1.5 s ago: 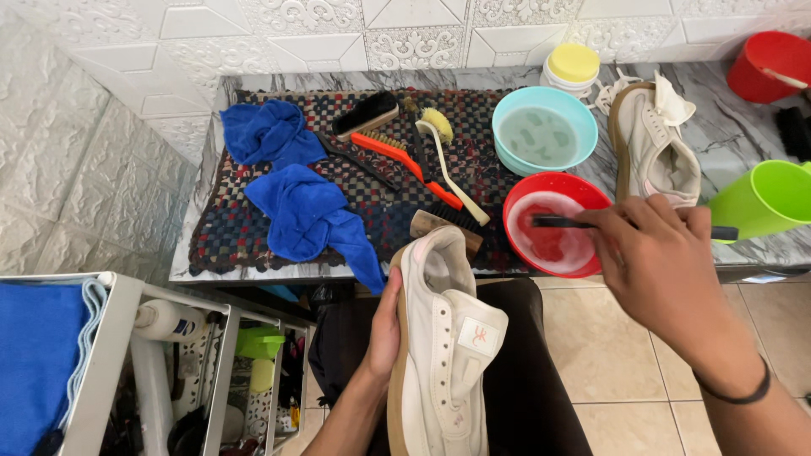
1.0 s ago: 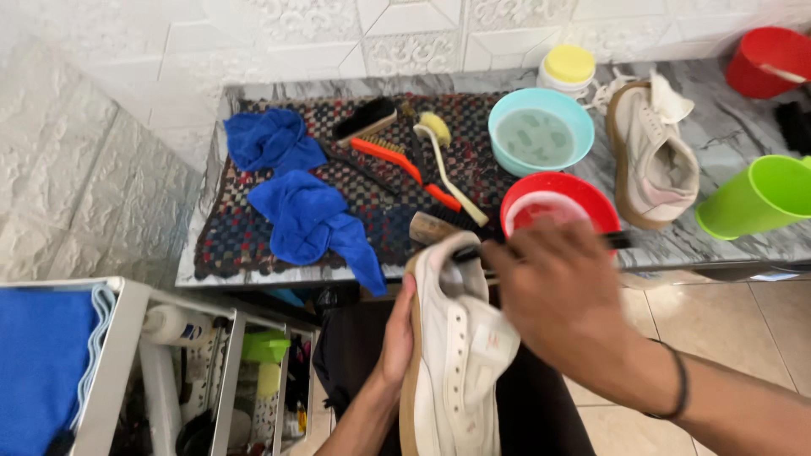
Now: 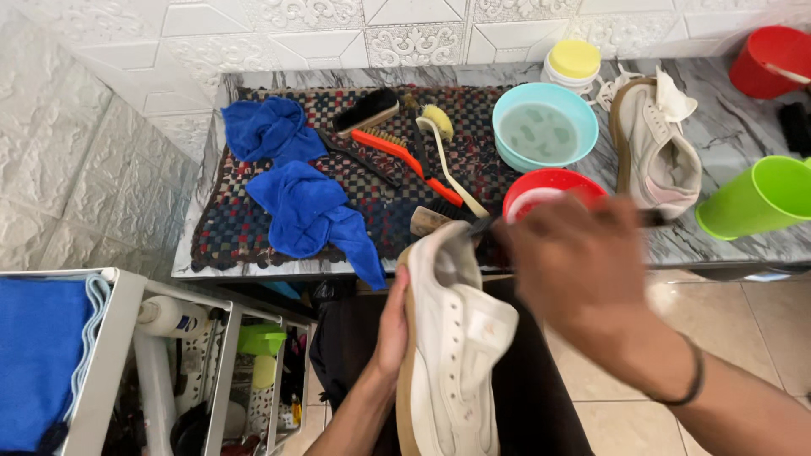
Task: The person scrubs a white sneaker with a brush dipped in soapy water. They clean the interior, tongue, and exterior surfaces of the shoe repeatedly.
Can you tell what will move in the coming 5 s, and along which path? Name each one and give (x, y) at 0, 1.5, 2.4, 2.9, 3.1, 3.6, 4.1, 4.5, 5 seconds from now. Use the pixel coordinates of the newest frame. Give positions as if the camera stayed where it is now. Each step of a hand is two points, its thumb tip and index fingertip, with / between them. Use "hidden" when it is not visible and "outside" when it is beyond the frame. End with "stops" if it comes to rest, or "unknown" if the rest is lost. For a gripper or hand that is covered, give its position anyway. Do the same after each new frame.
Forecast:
white sneaker with gum sole: (447, 342) (446, 336) (443, 337) (428, 330) (429, 332) (436, 335) (448, 335) stops
slim black brush: (566, 223) (549, 240) (519, 241) (580, 227) (631, 217) (634, 224) (537, 244) (545, 255) (517, 257)
left hand: (407, 269)/(458, 248) (397, 276)/(417, 254) (388, 280)/(402, 254) (368, 281)/(389, 250) (372, 284)/(386, 251) (381, 285)/(393, 252) (394, 282)/(397, 253) (393, 279)/(399, 247) (391, 280)/(392, 248)
right hand: (504, 229)/(510, 242) (544, 254)/(512, 251) (509, 271)/(470, 238) (563, 250)/(538, 246) (604, 230)/(598, 224) (603, 232)/(600, 238) (511, 262)/(477, 243) (516, 286)/(506, 277) (486, 279)/(465, 256)

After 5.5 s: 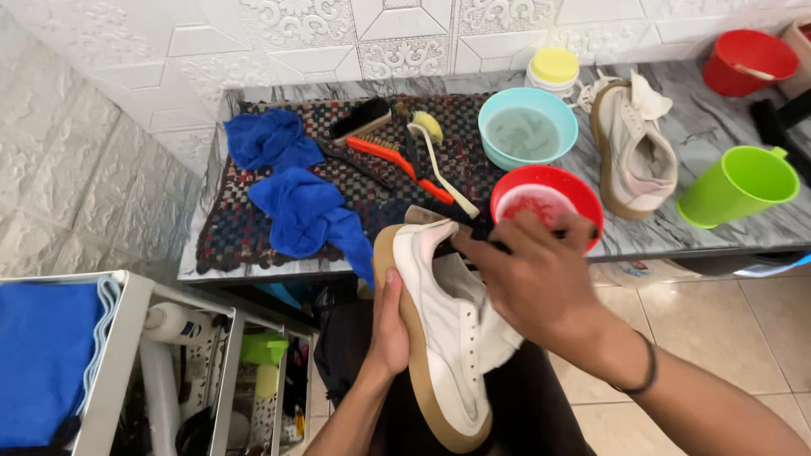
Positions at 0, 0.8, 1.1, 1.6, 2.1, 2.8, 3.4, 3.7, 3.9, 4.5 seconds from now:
white sneaker with gum sole: (437, 334) (439, 393) (439, 403) (446, 418) (428, 394) (410, 361) (397, 326) (408, 328) (404, 327) (428, 335)
slim black brush: (517, 241) (581, 270) (578, 289) (569, 266) (541, 273) (491, 337) (584, 196) (572, 132) (588, 133) (534, 271)
left hand: (389, 280)/(396, 248) (380, 333)/(393, 291) (383, 337)/(413, 307) (388, 332)/(437, 322) (375, 327)/(423, 293) (359, 319)/(391, 286) (343, 312)/(348, 268) (356, 309)/(360, 271) (349, 306)/(363, 272) (381, 288)/(414, 268)
right hand: (489, 264)/(459, 246) (545, 295)/(537, 288) (545, 316)/(535, 308) (549, 291)/(544, 288) (516, 300)/(502, 295) (492, 356)/(472, 340) (604, 204)/(582, 201) (584, 152)/(563, 133) (597, 157)/(579, 136) (560, 301)/(519, 280)

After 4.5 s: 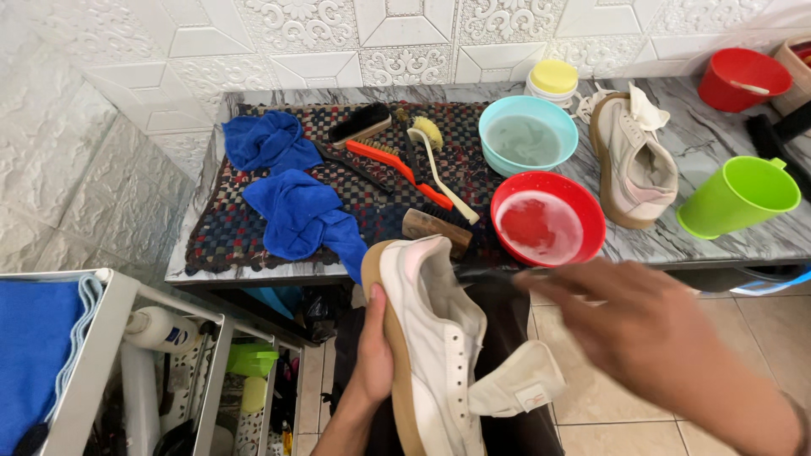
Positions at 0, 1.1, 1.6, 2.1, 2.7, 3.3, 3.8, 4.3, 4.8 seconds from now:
white sneaker with gum sole: (424, 347) (430, 346) (427, 346) (414, 348) (416, 343) (423, 348) (422, 330) (417, 333) (417, 342)
slim black brush: (539, 279) (496, 289) (492, 276) (591, 215) (602, 229) (516, 261) (549, 273) (509, 278) (506, 249)
left hand: (377, 296)/(411, 277) (379, 297)/(393, 269) (377, 296)/(398, 271) (355, 304)/(393, 277) (369, 309)/(381, 270) (378, 315)/(380, 272) (377, 320)/(367, 271) (369, 329)/(359, 278) (366, 328)/(376, 290)
right hand: (566, 310)/(524, 288) (490, 320)/(455, 281) (493, 316)/(454, 275) (601, 237)/(588, 222) (600, 248)/(578, 233) (485, 286)/(485, 286) (506, 284)/(510, 286) (481, 290)/(485, 288) (482, 265)/(483, 273)

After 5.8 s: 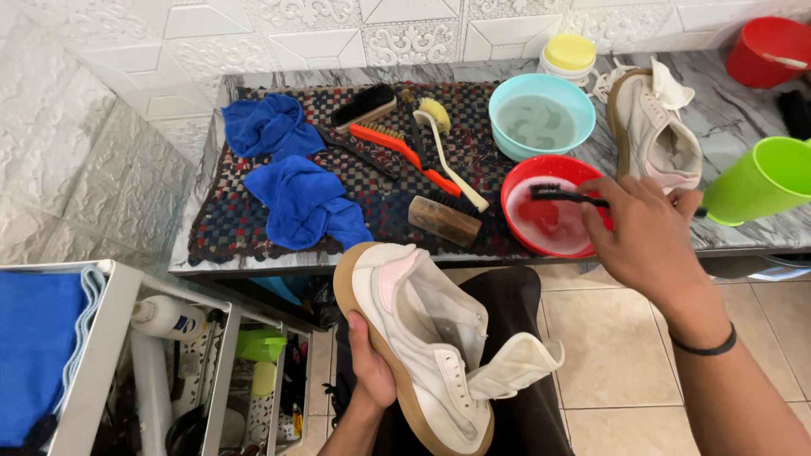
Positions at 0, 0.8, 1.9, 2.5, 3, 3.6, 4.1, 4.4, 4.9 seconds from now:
white sneaker with gum sole: (416, 345) (419, 338) (417, 338) (402, 334) (410, 341) (425, 348) stops
slim black brush: (617, 203) (561, 248) (539, 251) (619, 195) (597, 206) (508, 266) (529, 243) (521, 256) (601, 141)
left hand: (350, 322)/(392, 285) (376, 319)/(374, 269) (368, 328)/(375, 285) (354, 363)/(383, 300) (359, 356)/(386, 302) (377, 332)/(384, 278) (366, 313)/(403, 284) (365, 314)/(403, 284) (359, 318)/(407, 282)
right hand: (589, 216)/(588, 206) (531, 267)/(536, 267) (512, 261)/(507, 269) (592, 212)/(580, 196) (572, 218)/(568, 219) (484, 292)/(488, 289) (500, 268)/(503, 274) (491, 289)/(494, 287) (601, 161)/(588, 147)

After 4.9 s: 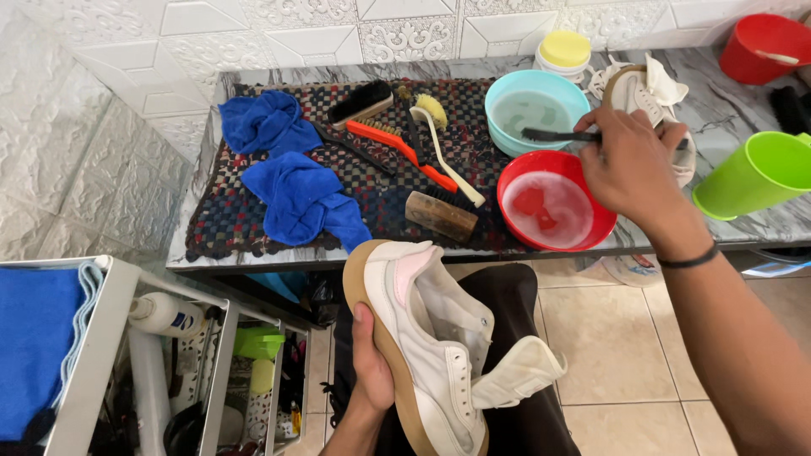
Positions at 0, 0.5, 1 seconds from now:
slim black brush: (598, 137) (593, 121) (598, 177)
right hand: (598, 157)/(585, 143) (594, 139)/(579, 124) (600, 195)/(581, 182)

